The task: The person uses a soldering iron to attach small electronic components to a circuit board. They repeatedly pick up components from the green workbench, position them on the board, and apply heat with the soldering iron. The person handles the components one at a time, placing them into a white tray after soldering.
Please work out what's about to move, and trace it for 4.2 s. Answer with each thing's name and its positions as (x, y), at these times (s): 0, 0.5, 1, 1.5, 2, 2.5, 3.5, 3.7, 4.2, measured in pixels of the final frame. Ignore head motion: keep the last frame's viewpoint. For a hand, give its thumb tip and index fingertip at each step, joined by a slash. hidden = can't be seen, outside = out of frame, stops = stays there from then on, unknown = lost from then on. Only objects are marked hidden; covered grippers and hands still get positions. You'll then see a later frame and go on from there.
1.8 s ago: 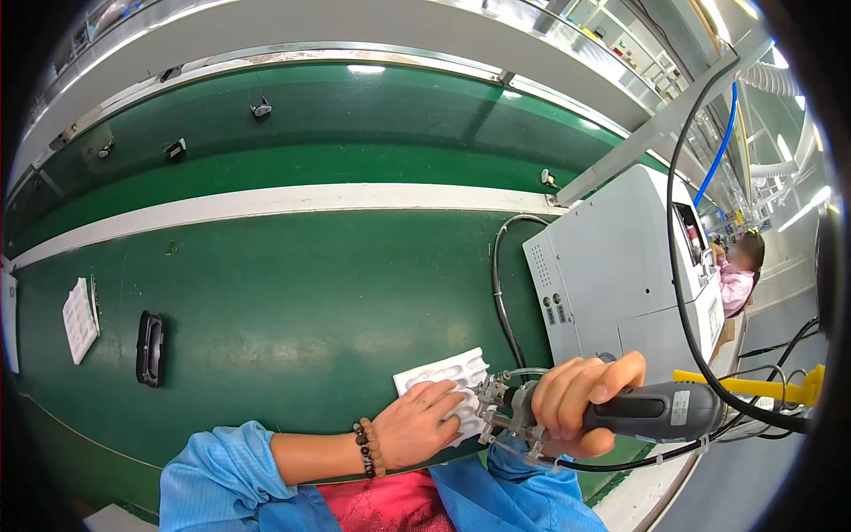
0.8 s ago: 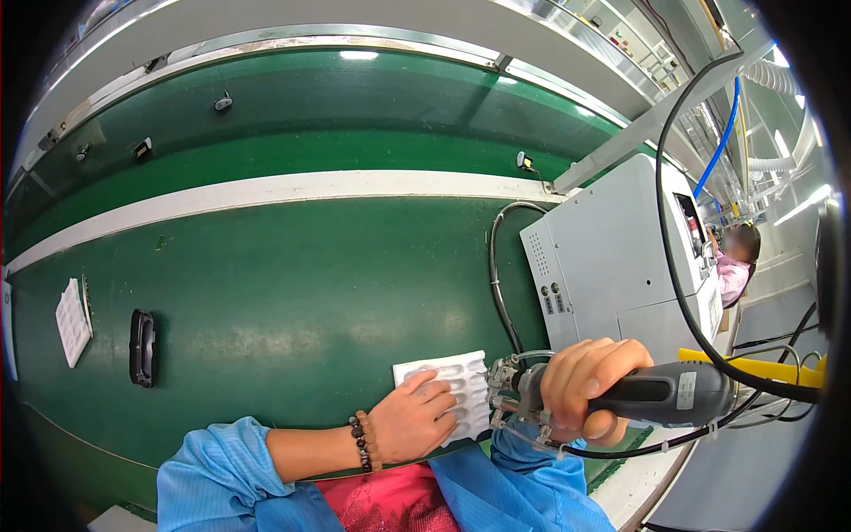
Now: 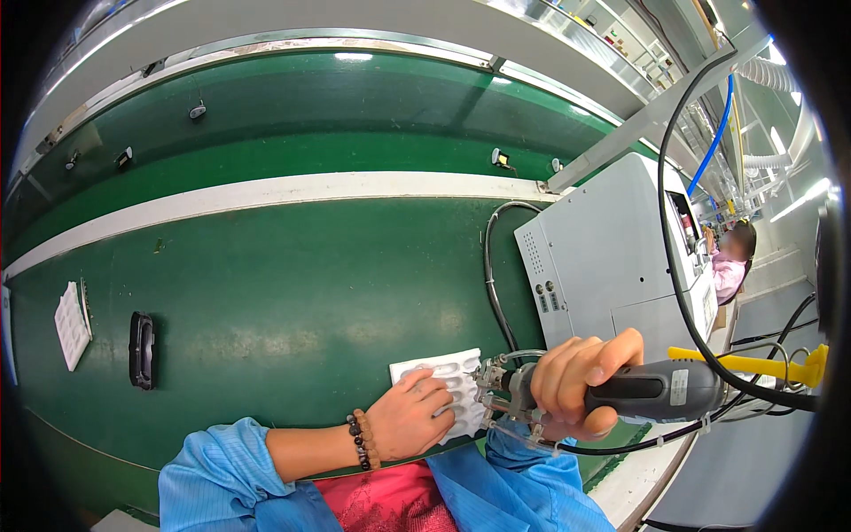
grey electric screwdriver with feeder nozzle: (617, 387) (634, 392) (658, 380) (644, 374) (638, 398) (611, 380) (574, 380) (574, 381) (567, 379)
small wired circuit board module: (500, 158) (500, 158) (481, 147) (482, 158) (488, 348) (462, 355) (441, 354) stops
left hand: (445, 427)/(446, 418) (453, 427)/(454, 418) (467, 167)/(475, 151) (470, 180)/(467, 161) (446, 375)/(450, 356) (438, 382)/(438, 360) stops
right hand: (604, 439)/(603, 370) (617, 439)/(621, 376) (656, 439)/(658, 372) (650, 427)/(657, 372) (652, 462)/(660, 390) (617, 453)/(617, 374) (584, 451)/(598, 376) (584, 451)/(599, 379) (576, 453)/(591, 377)

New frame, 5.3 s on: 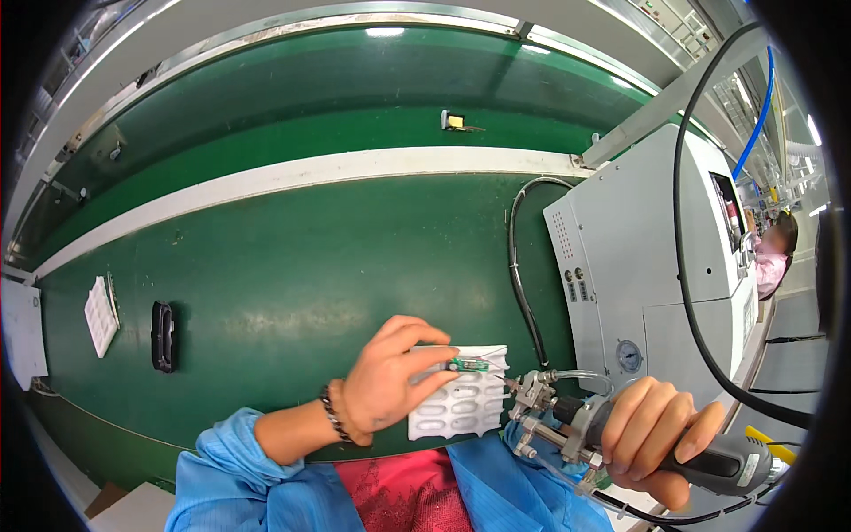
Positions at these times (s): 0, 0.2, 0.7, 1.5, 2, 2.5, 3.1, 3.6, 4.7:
grey electric screwdriver with feeder nozzle: (649, 440) (659, 441) (661, 419) (641, 430) (604, 414) (570, 404) (568, 404) (639, 433) (662, 404)
small wired circuit board module: (464, 364) (408, 228) (138, 151) stops
small wired circuit board module: (453, 121) (453, 121) (434, 123) (480, 362) (458, 359) (444, 359) (444, 358) (457, 369) (196, 104)
small wired circuit board module: (594, 137) (594, 137) (594, 137) (594, 137) (594, 137) (594, 137) (594, 137) (594, 137) (500, 114)
left hand: (450, 371)/(450, 349) (389, 249)/(381, 226) (422, 135)/(431, 119) (448, 371)/(461, 353) (446, 376)/(453, 349) (446, 378)/(453, 352) (448, 377)/(453, 353) (450, 372)/(450, 350) (481, 129)/(481, 119)
right hand: (666, 506)/(683, 443) (658, 496)/(675, 437) (656, 485)/(666, 423) (651, 498)/(674, 442) (612, 503)/(626, 420) (569, 487)/(592, 411) (564, 497)/(594, 413) (661, 497)/(671, 431) (639, 449)/(650, 412)

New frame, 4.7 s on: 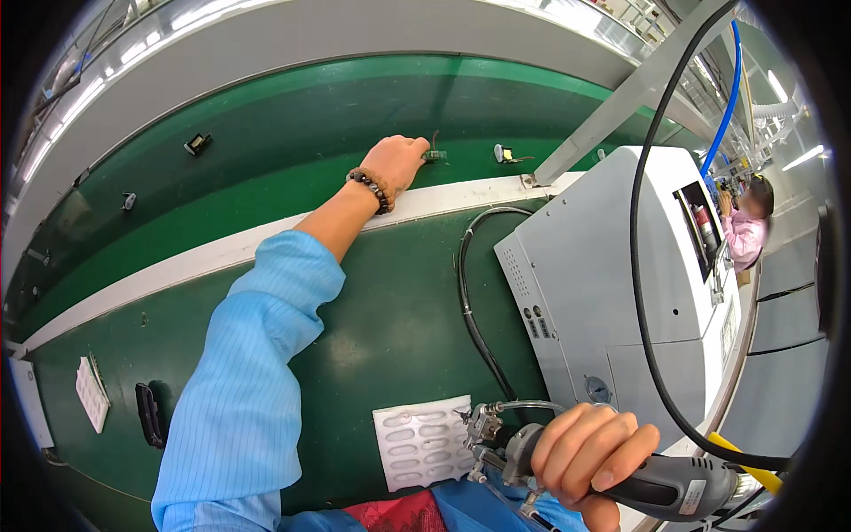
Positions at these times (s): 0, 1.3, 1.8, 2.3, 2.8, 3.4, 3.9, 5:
grey electric screwdriver with feeder nozzle: (612, 472) (562, 502) (519, 491) (493, 489) (586, 498) (598, 489) (598, 478) (530, 498)
small wired circuit board module: (432, 154) (424, 423) (412, 425) (410, 427) (415, 426) (130, 184) stops
small wired circuit board module: (505, 154) (505, 154) (505, 154) (505, 154) (505, 154) (505, 154) (405, 178) (414, 414)
left hand: (424, 163)/(423, 152) (413, 423)/(417, 404) (416, 426)/(420, 404) (416, 427)/(421, 406) (416, 424)/(415, 403) (321, 181)/(319, 153) (386, 191)/(387, 171) (402, 419)/(407, 399)
right hand: (585, 517)/(599, 480) outside/(575, 501) outside/(532, 491) outside/(498, 487) outside/(635, 508) outside/(602, 494) outside/(605, 487) outside/(539, 491)

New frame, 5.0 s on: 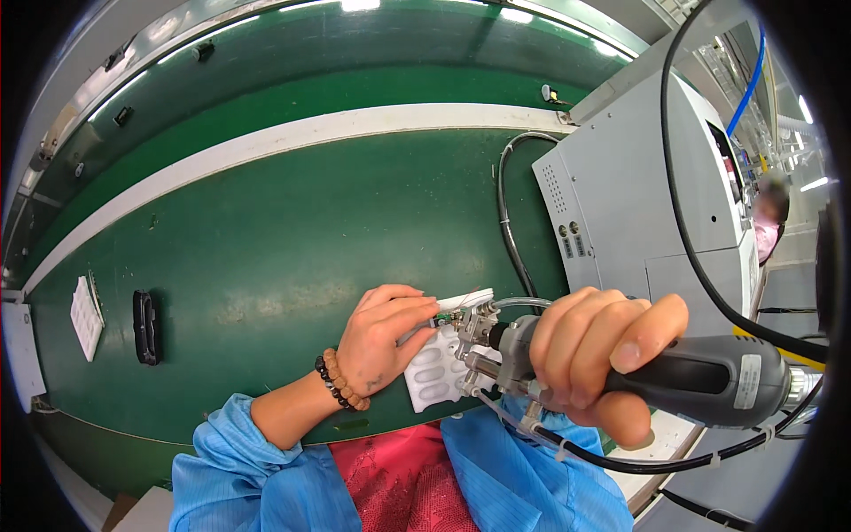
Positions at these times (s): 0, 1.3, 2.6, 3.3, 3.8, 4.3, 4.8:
grey electric screwdriver with feeder nozzle: (625, 366) (661, 391) (677, 353) (661, 376) (650, 381) (599, 346) (577, 338)
small wired circuit board module: (448, 317) (446, 315) (140, 123) stops
small wired circuit board module: (549, 93) (549, 93) (484, 87) (475, 290) (460, 311) (438, 309) (432, 310)
left hand: (427, 333)/(436, 307) (431, 333)/(437, 309) (471, 96)/(478, 79) (434, 309)/(441, 287) (432, 329)/(435, 306) stops
right hand: (620, 464)/(635, 354) (703, 466)/(714, 394) (681, 426)/(688, 361) (676, 456)/(691, 384) (661, 475)/(678, 381) (626, 451)/(633, 341) (592, 445)/(602, 331)

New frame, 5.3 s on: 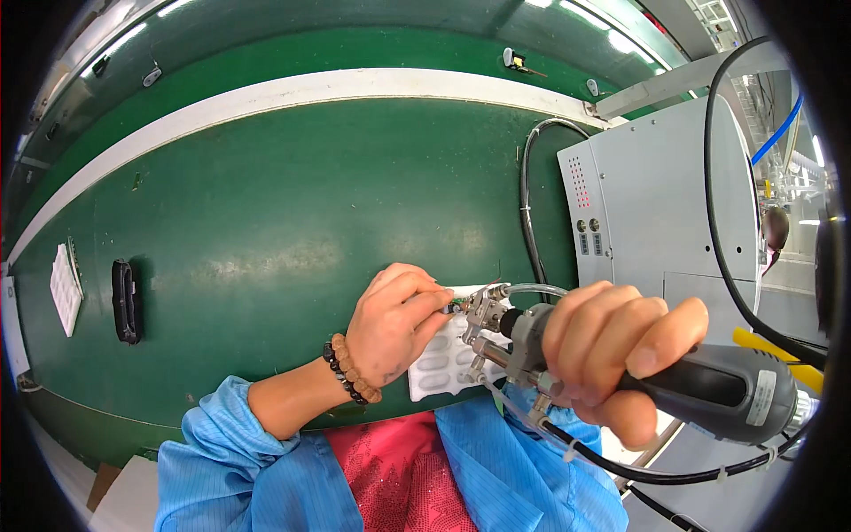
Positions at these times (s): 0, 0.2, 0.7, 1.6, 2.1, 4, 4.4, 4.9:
grey electric screwdriver with feeder nozzle: (628, 366) (659, 393) (678, 385) (695, 372) (684, 392) (626, 375) (618, 378) (673, 414)
small wired circuit board module: (456, 306) (461, 302) (445, 202) (169, 23) stops
small wired circuit board module: (513, 60) (513, 60) (513, 60) (506, 62) (547, 311) (463, 316) (459, 319) (480, 305)
left hand: (442, 317)/(449, 297) (441, 315)/(445, 296) (404, 228)/(397, 199) (464, 81)/(460, 67) (433, 303)/(443, 283) (442, 332)/(456, 298) (442, 331)/(454, 300) (436, 304)/(434, 267)
right hand: (637, 465)/(657, 369) (692, 480)/(712, 406) (685, 457)/(693, 385) (669, 445)/(680, 373) (679, 472)/(692, 393) (622, 485)/(648, 386) (606, 484)/(633, 387) (694, 482)/(715, 427)

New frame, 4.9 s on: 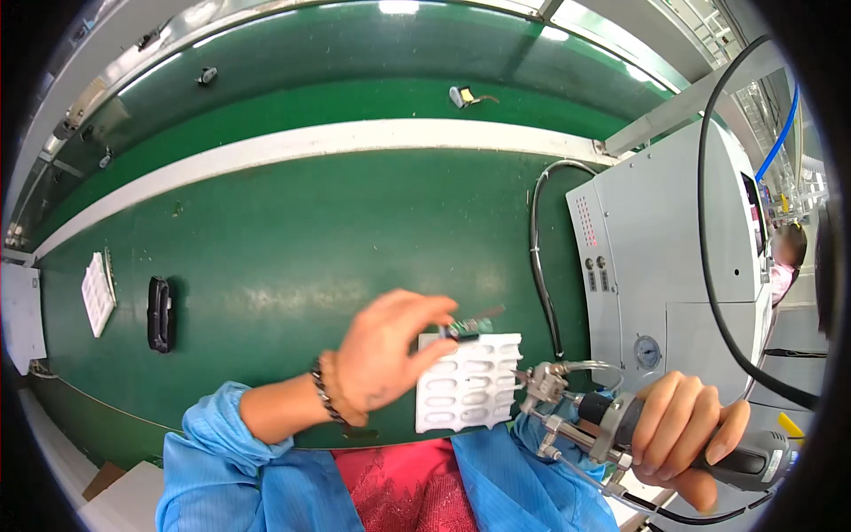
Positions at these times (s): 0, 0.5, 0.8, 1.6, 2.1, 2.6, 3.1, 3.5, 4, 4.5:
grey electric screwdriver with feeder nozzle: (665, 436) (679, 417) (686, 403) (670, 423) (631, 405) (606, 401) (633, 420) (673, 437) (683, 430) (694, 403)
small wired circuit board module: (465, 329) (143, 142) stops
small wired circuit board module: (461, 96) (443, 92) (442, 85) (486, 348) (471, 348) (466, 348) (472, 349) (468, 348) (293, 49) (293, 49)
small wired circuit board module: hidden hidden (606, 129) (606, 129) (606, 129) (606, 129) (606, 129) (606, 129) (606, 129) (531, 114)
left hand: (445, 336)/(444, 302) (424, 118)/(432, 94) (429, 100)/(431, 82) (450, 360)/(461, 341) (452, 361)/(462, 338) (451, 361)/(461, 340) (453, 362)/(460, 340) (450, 358)/(454, 333) (357, 102)/(352, 73) (512, 128)/(523, 109)
right hand: (688, 505)/(710, 447) (675, 487)/(684, 432) (686, 501)/(698, 424) (672, 498)/(690, 438) (622, 506)/(644, 413) (578, 505)/(612, 412) (646, 515)/(675, 436) (691, 507)/(710, 442) (679, 493)/(695, 439) (694, 481)/(706, 418)

